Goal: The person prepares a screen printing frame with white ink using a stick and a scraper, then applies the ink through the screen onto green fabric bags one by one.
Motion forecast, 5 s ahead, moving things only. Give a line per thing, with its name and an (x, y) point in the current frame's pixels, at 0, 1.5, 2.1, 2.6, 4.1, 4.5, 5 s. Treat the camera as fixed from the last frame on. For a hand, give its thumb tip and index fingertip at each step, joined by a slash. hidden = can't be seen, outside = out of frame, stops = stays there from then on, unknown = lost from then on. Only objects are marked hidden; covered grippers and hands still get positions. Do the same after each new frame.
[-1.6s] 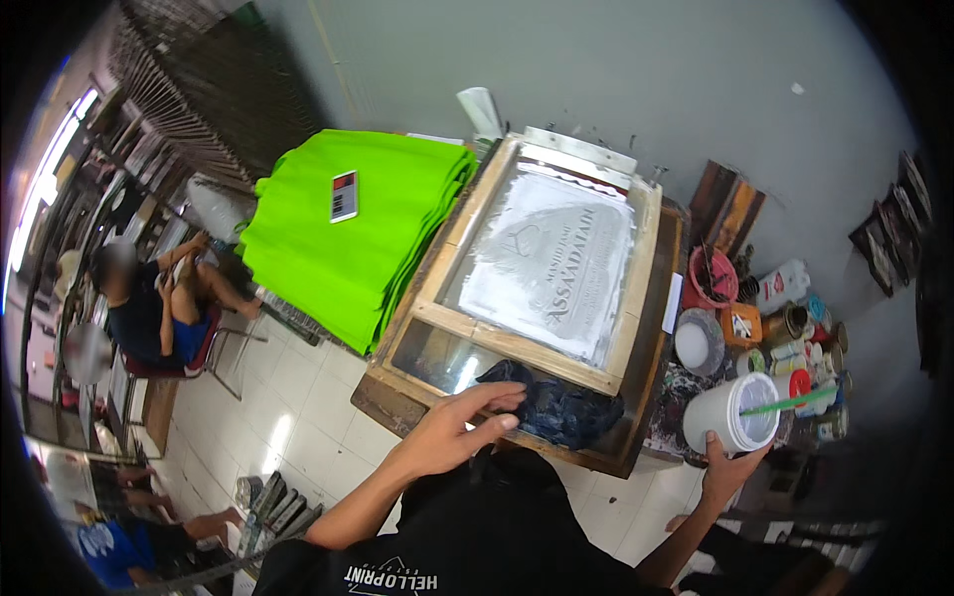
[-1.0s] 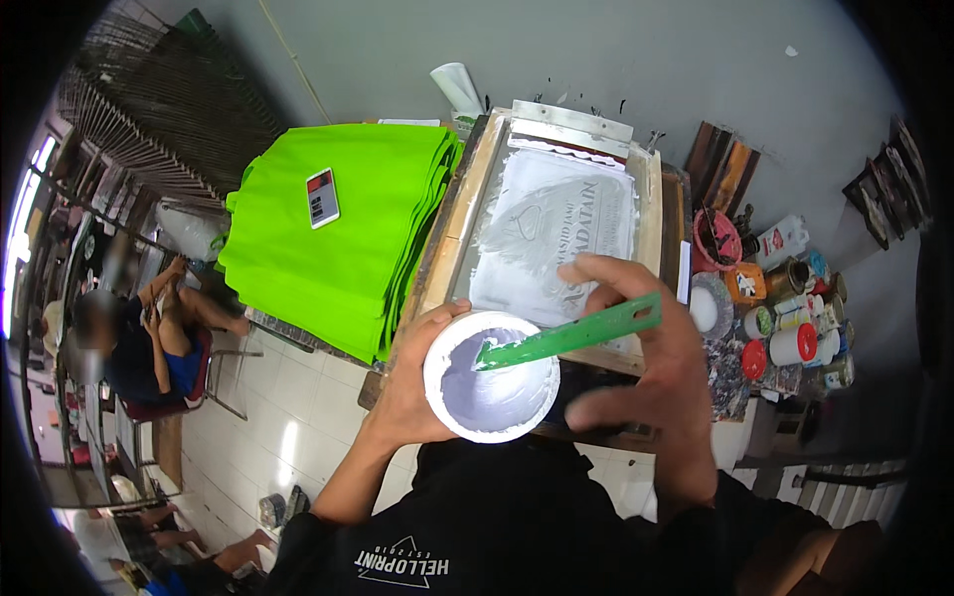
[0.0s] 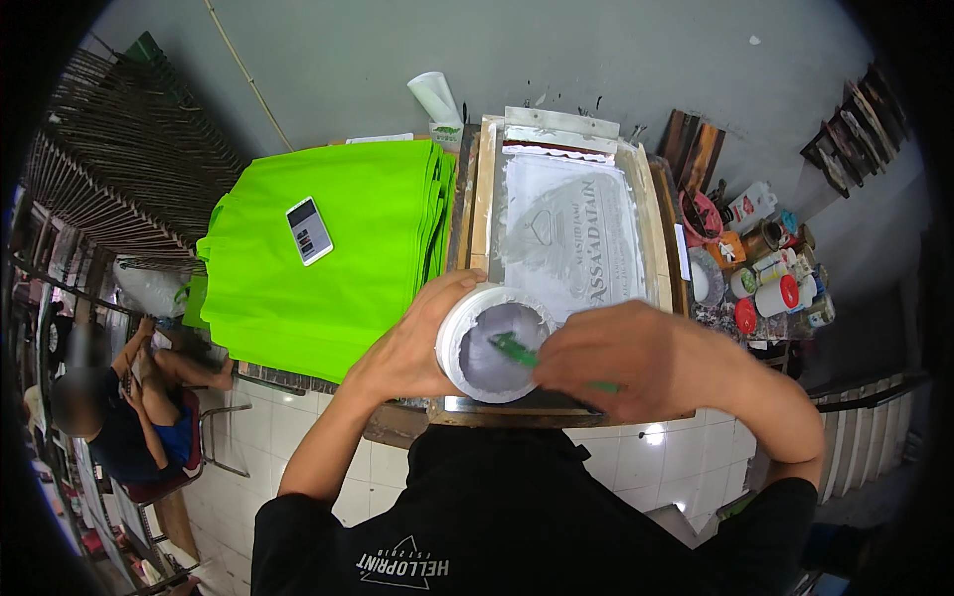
white ink tub: (495, 346) (547, 270) (558, 225) (488, 277) (527, 243) (551, 251) (533, 241)
green plastic spatula: (534, 359) (594, 299) (660, 237) (657, 186) (699, 220) (622, 272) (595, 273)
left hand: (483, 385)/(485, 284) (540, 294)/(529, 231) (576, 272)/(526, 196) (534, 325)/(438, 255) (542, 289)/(498, 206) (537, 279)/(539, 205) (525, 262)/(514, 204)
right hand: (579, 389)/(553, 372) (633, 307)/(618, 299) (718, 262)/(704, 253) (672, 191)/(665, 186) (750, 235)/(740, 216) (653, 305)/(640, 284) (624, 281)/(607, 273)

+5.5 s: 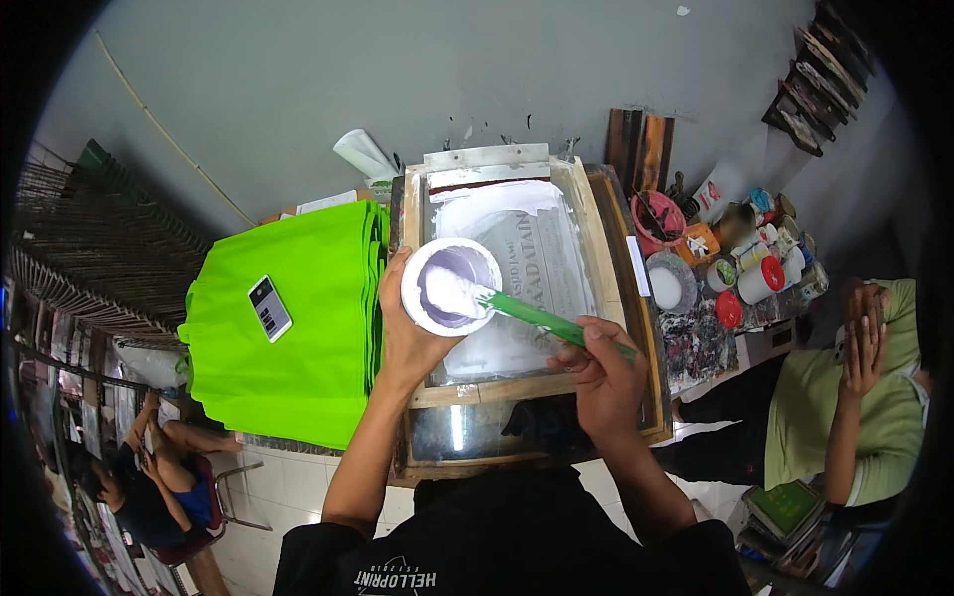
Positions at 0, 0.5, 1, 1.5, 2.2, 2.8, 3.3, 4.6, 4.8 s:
white ink tub: (450, 288) (451, 291) (373, 348) (385, 329) (456, 322) (450, 301) (442, 275) (419, 290) (493, 301)
green plastic spatula: (540, 319) (607, 214) (491, 219) (462, 265) (514, 333) (523, 322) (598, 234) (542, 267) (591, 290)
left hand: (474, 317)/(412, 253) (476, 334)/(414, 267) (423, 384)/(327, 334) (422, 368)/(338, 314) (457, 339)/(416, 284) (462, 325)/(411, 265) (465, 318)/(398, 253) (429, 323)/(388, 266) (484, 340)/(456, 267)
right hand: (599, 331)/(578, 322) (658, 246)/(648, 237) (488, 257)/(486, 247) (494, 300)/(483, 291) (542, 357)/(527, 336) (580, 327)/(563, 319) (662, 281)/(653, 268) (598, 291)/(595, 284) (608, 290)/(610, 273)

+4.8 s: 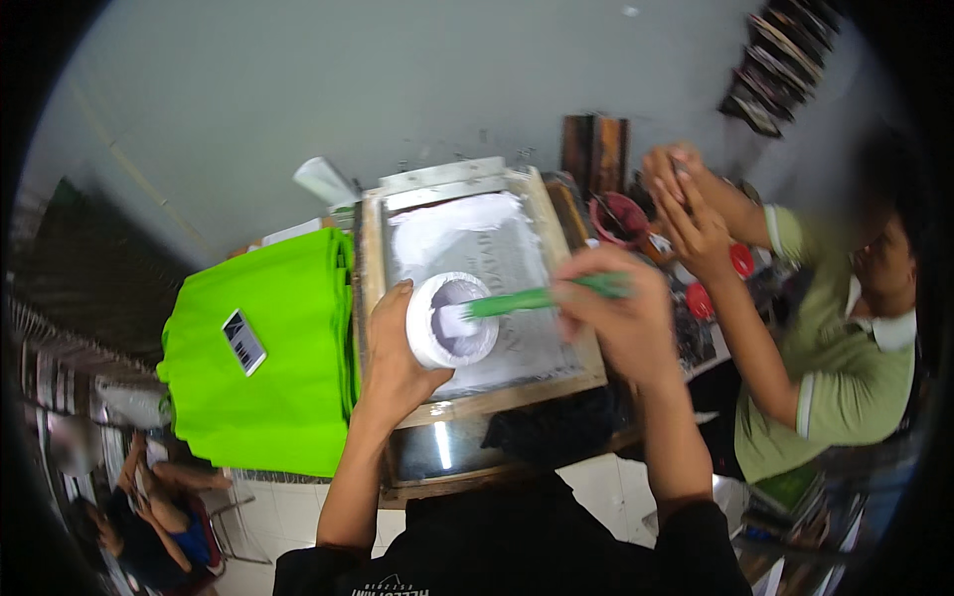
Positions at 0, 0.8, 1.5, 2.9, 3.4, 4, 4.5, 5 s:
white ink tub: (452, 320) (685, 441) (658, 341) stops
green plastic spatula: (531, 299) (702, 488) (686, 350) stops
red utility knife: hidden hidden hidden (681, 196) (602, 409) (591, 415) (594, 430) (579, 433)
left hand: (448, 359)/(412, 291) (612, 477)/(644, 412) (424, 445)/(417, 434) (520, 425)/(519, 415) (544, 417)/(542, 404) (485, 440)/(484, 429) (504, 417)/(509, 401) (524, 416)/(533, 395)
right hand: (557, 297)/(559, 280) (643, 458)/(692, 435) (639, 354)/(671, 344) (701, 176)/(696, 179) (610, 418)/(595, 389) (606, 429)/(597, 414) (598, 447)/(596, 435) (584, 452)/(581, 441)

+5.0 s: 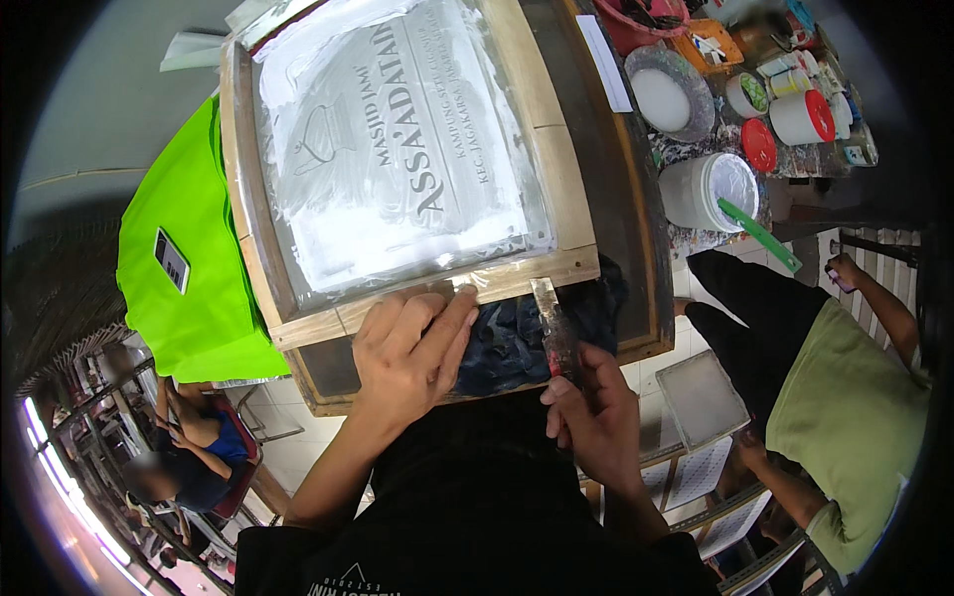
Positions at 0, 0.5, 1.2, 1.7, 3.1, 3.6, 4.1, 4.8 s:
red utility knife: (556, 343) (551, 340) (553, 339) (551, 340) (552, 334) (554, 333) (554, 331) (572, 296)
left hand: (463, 318)/(470, 291) (482, 318)/(496, 291) (491, 313)/(502, 286) (493, 312)/(502, 285) (508, 300)/(515, 280) (509, 295)/(518, 276) (505, 289)/(507, 274) (515, 289)/(514, 281)
right hand: (555, 382)/(560, 352) (551, 385)/(559, 349) (555, 384)/(563, 347) (554, 382)/(564, 345) (554, 377)/(558, 346) (559, 369)/(551, 346) (564, 369)/(552, 343) (602, 339)/(596, 291)

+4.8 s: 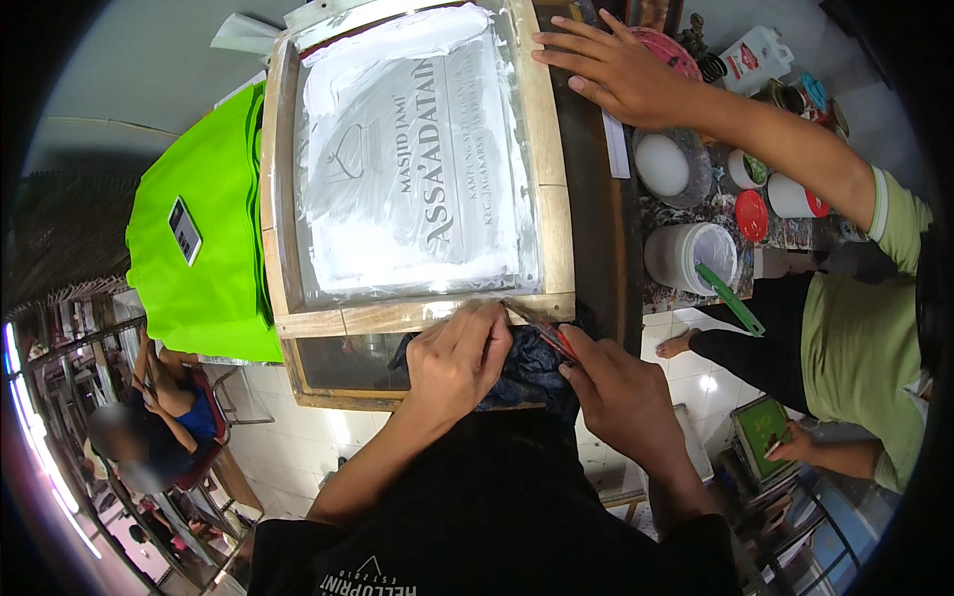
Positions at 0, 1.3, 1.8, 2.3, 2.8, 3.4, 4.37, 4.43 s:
red utility knife: (549, 334) (541, 325) (541, 325) (571, 334) (614, 360) (624, 444) (655, 389) (650, 383)
left hand: (500, 320)/(500, 313) (499, 312)/(491, 304) (496, 313)/(488, 303) (491, 325)/(494, 313) (509, 373)/(471, 354) (527, 390)/(463, 351) (408, 329)/(340, 265) (401, 327)/(334, 264)
right hand: (570, 374)/(570, 332) (590, 377)/(570, 324) (586, 372)/(566, 323) (586, 364)/(587, 323) (606, 353)/(602, 301) (575, 384)/(574, 414) (641, 335)/(634, 353) (653, 328)/(640, 352)

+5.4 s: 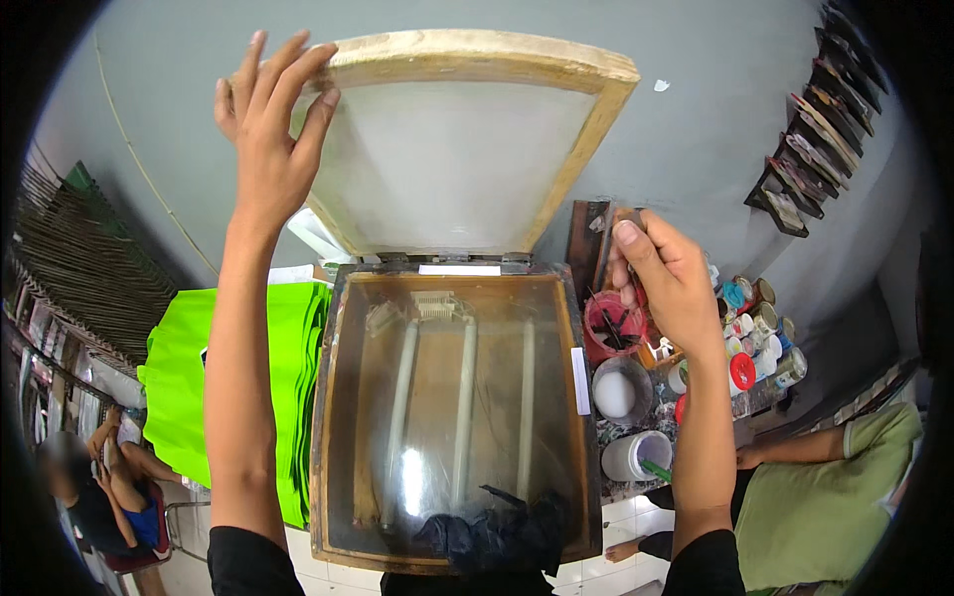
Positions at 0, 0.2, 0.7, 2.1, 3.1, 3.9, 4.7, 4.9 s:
red utility knife: (626, 238) (593, 226) (570, 240) (572, 216) (581, 231) (562, 177) (551, 165) (552, 167)
wooden screen printing frame: (455, 152) (447, 146) (440, 167) (425, 162) (413, 133) (415, 146) (430, 156) (431, 154)
left hand: (328, 93)/(328, 49) (300, 88)/(285, 31) (260, 97)/(244, 76) (273, 126)/(275, 112) (269, 134)/(269, 124) (272, 129)/(272, 118) (281, 130)/(280, 118) (281, 130)/(282, 119)
right hand: (619, 229)/(624, 266) (591, 217)/(594, 249) (571, 243)/(569, 248) (556, 213)/(567, 220) (567, 229)/(576, 231) (542, 176)/(559, 183) (523, 162)/(559, 170) (523, 162)/(560, 174)

